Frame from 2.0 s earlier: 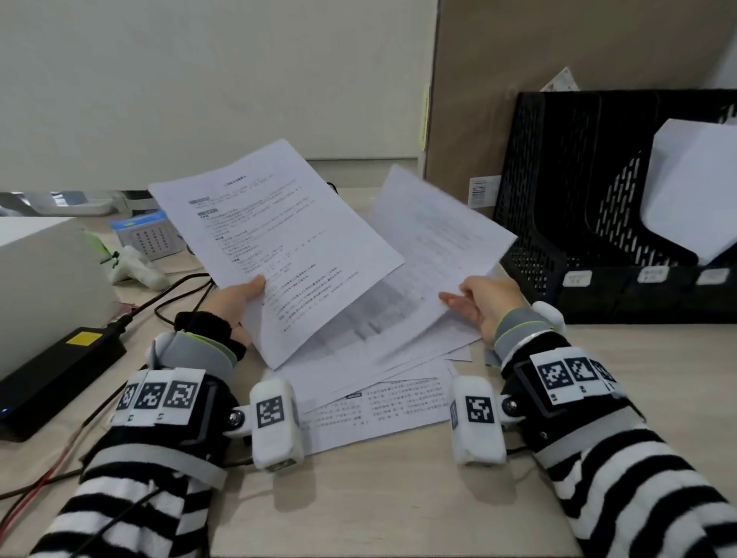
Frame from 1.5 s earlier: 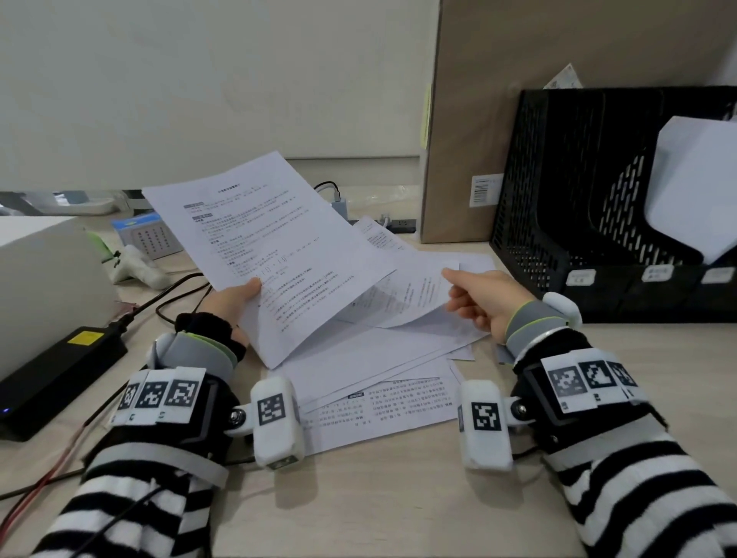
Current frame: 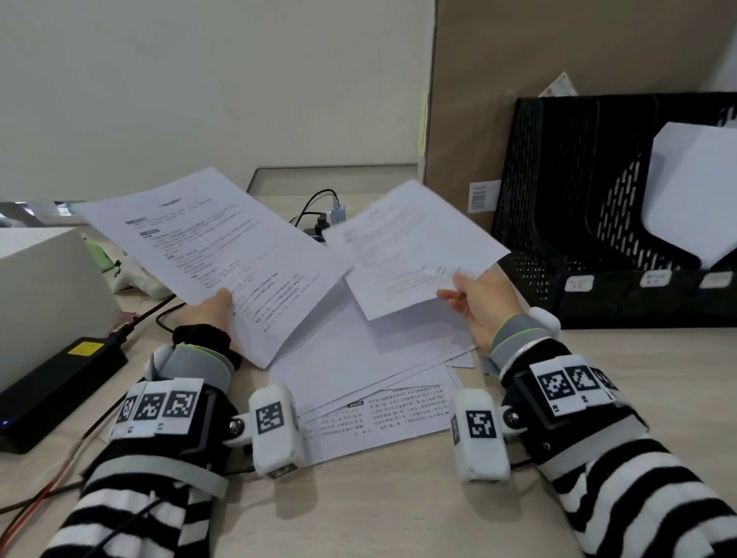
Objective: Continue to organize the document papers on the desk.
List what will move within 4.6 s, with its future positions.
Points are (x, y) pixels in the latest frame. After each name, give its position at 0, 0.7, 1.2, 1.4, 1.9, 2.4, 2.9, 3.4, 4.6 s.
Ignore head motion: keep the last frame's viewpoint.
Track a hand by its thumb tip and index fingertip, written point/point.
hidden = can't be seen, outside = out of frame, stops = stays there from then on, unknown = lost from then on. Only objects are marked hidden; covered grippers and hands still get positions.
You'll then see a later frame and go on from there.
stack of printed papers: (225, 255) (322, 249) (341, 203) (331, 217) (348, 241) (268, 258) (301, 279) (286, 265) (270, 231)
printed worksheet: (412, 247) (340, 252) hidden hidden hidden hidden hidden hidden hidden
printed worksheet: (363, 343) (363, 343) (363, 343) (363, 343) (363, 343) (373, 344) (384, 345) (446, 214) (361, 267)
left hand: (226, 289)/(212, 302) (285, 260)/(295, 263) (296, 262)/(297, 251) (305, 254)/(300, 247) (315, 282)/(315, 276) (254, 291)/(237, 297) (277, 303)/(266, 308) (271, 294)/(265, 295) (295, 292)/(295, 278)
right hand: (457, 277)/(452, 270) (401, 278)/(383, 287) (415, 254)/(431, 234) (409, 259)/(404, 255) (400, 313)/(400, 304) (444, 307)/(453, 289) (448, 305)/(465, 279) (485, 236)/(468, 209) (434, 275)/(439, 271)

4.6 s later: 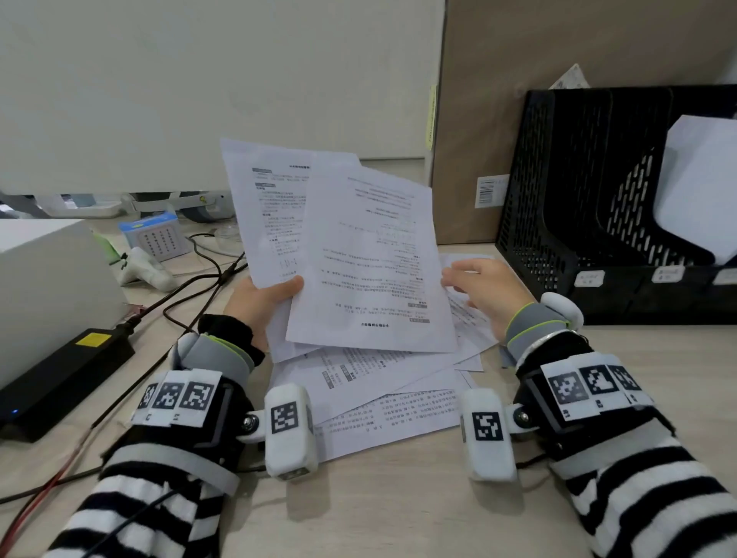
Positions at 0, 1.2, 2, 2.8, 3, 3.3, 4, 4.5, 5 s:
stack of printed papers: (276, 224) (311, 204) (332, 348) (272, 231) (266, 250) (284, 257) (297, 255) (344, 264) (348, 208)
printed worksheet: (371, 259) (390, 252) (374, 289) (375, 272) (403, 236) (377, 255) (404, 258) (352, 267) hidden
left hand: (301, 286)/(301, 271) (300, 268)/(308, 265) (285, 320)/(278, 318) (269, 289)/(272, 281) (249, 277)/(250, 278) (267, 280)/(270, 273) (270, 278)/(274, 271) (307, 285)/(308, 275) (290, 253)/(298, 248)
right hand: (441, 269)/(446, 266) (418, 275)/(419, 274) (479, 315)/(476, 312) (482, 312)/(484, 308) (480, 289)/(479, 288) (411, 291)/(402, 304) (463, 290)/(463, 291) (416, 303)/(409, 307) (426, 267)/(411, 265)

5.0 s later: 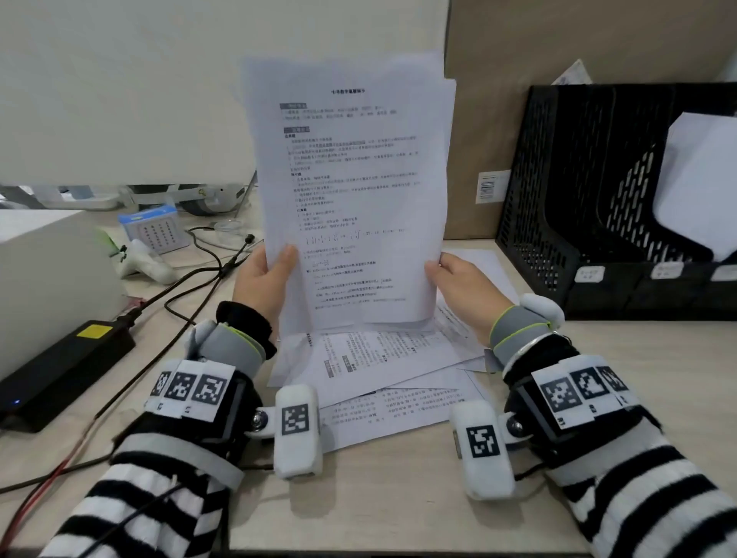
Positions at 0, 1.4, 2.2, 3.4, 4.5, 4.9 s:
stack of printed papers: (351, 201) (301, 244) (310, 250) (272, 241) (342, 244) (321, 232)
printed worksheet: (380, 351) (392, 340) (401, 347) (421, 275) (362, 244) hidden
left hand: (292, 246)/(300, 241) (289, 281)/(272, 287) (289, 289)/(277, 297) (270, 275)/(253, 284) (318, 280)/(320, 269) (298, 282)/(297, 273)
right hand: (428, 261)/(413, 259) (456, 307)/(473, 284) (485, 297)/(493, 307) (482, 285)/(473, 286) (434, 271)/(461, 238) (460, 259)/(451, 272)

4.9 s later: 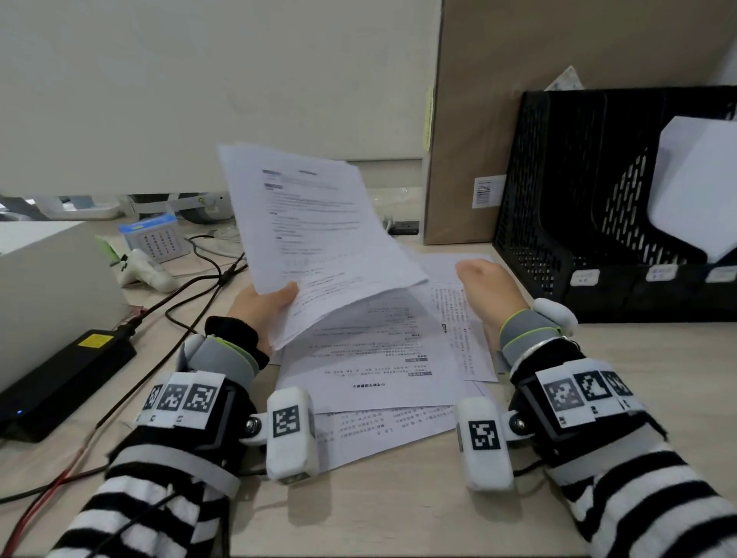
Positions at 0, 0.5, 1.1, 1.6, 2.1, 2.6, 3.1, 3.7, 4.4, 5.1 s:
stack of printed papers: (319, 239) (307, 265) (307, 268) (272, 240) (271, 247) (277, 249) (216, 236) (299, 244) (330, 229) (373, 196)
printed worksheet: (368, 345) (364, 346) (364, 343) (421, 265) (409, 292) (412, 289) (424, 224) (359, 237) hidden hidden
left hand: (296, 289)/(295, 281) (293, 297)/(288, 299) (292, 298)/(289, 300) (273, 280)/(275, 281) (270, 279)/(264, 282) (274, 285)/(271, 283) (232, 279)/(222, 294) (295, 270)/(301, 268) (309, 287)/(309, 271) (333, 273)/(330, 255)
right hand: (456, 265)/(447, 277) (427, 309)/(436, 290) (420, 303)/(425, 284) (441, 295)/(439, 294) (459, 275)/(463, 284) (469, 296)/(481, 285) (463, 258)/(453, 252) (409, 273)/(396, 276) (421, 265)/(437, 295) (419, 261)/(414, 247)

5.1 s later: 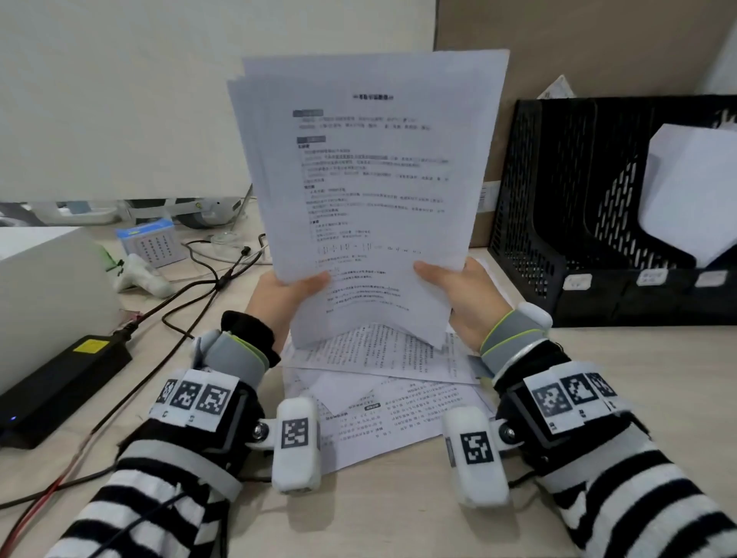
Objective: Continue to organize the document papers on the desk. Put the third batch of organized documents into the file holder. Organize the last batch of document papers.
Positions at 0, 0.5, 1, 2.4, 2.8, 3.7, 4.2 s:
stack of printed papers: (368, 201) (364, 215) (357, 216) (634, 41) (650, 34) (673, 182) (673, 182)
left hand: (329, 278)/(327, 260) (326, 244)/(325, 239) (330, 258)/(328, 249) (609, 25)/(607, 29) (652, 40)/(661, 50) (640, 107)/(587, 155) (336, 288)/(310, 288)
right hand: (414, 266)/(410, 252) (412, 254)/(414, 242) (410, 270)/(410, 254) (613, 157)/(622, 163) (669, 163)/(645, 164) (678, 204)/(712, 231) (463, 307)/(455, 302)

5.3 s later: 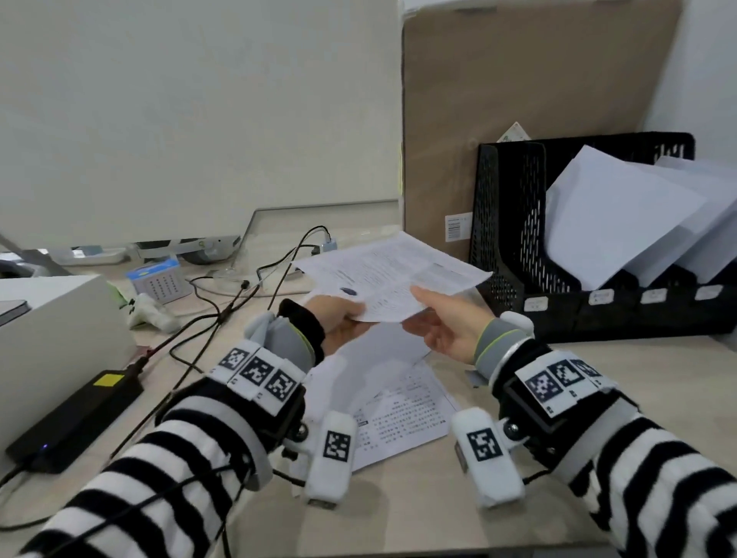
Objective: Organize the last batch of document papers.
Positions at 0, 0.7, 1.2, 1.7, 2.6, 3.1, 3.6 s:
two-column printed sheet: (389, 274) (428, 309) (428, 320) (430, 308) (406, 335) (394, 295) (387, 279)
white sheet with blank back: (363, 362) (357, 376) (329, 376) (329, 317) hidden hidden hidden
left hand: (363, 307)/(367, 299) (339, 332)/(324, 327) (328, 358)/(292, 338) (292, 287)/(277, 288) (382, 296)/(391, 319) (351, 301)/(359, 310) (342, 324)/(354, 318)
right hand: (408, 292)/(408, 305) (472, 336)/(457, 329) (472, 345)/(455, 341) (468, 337)/(452, 332) (442, 354)/(437, 343) (438, 325)/(430, 311) (434, 331)/(429, 333)

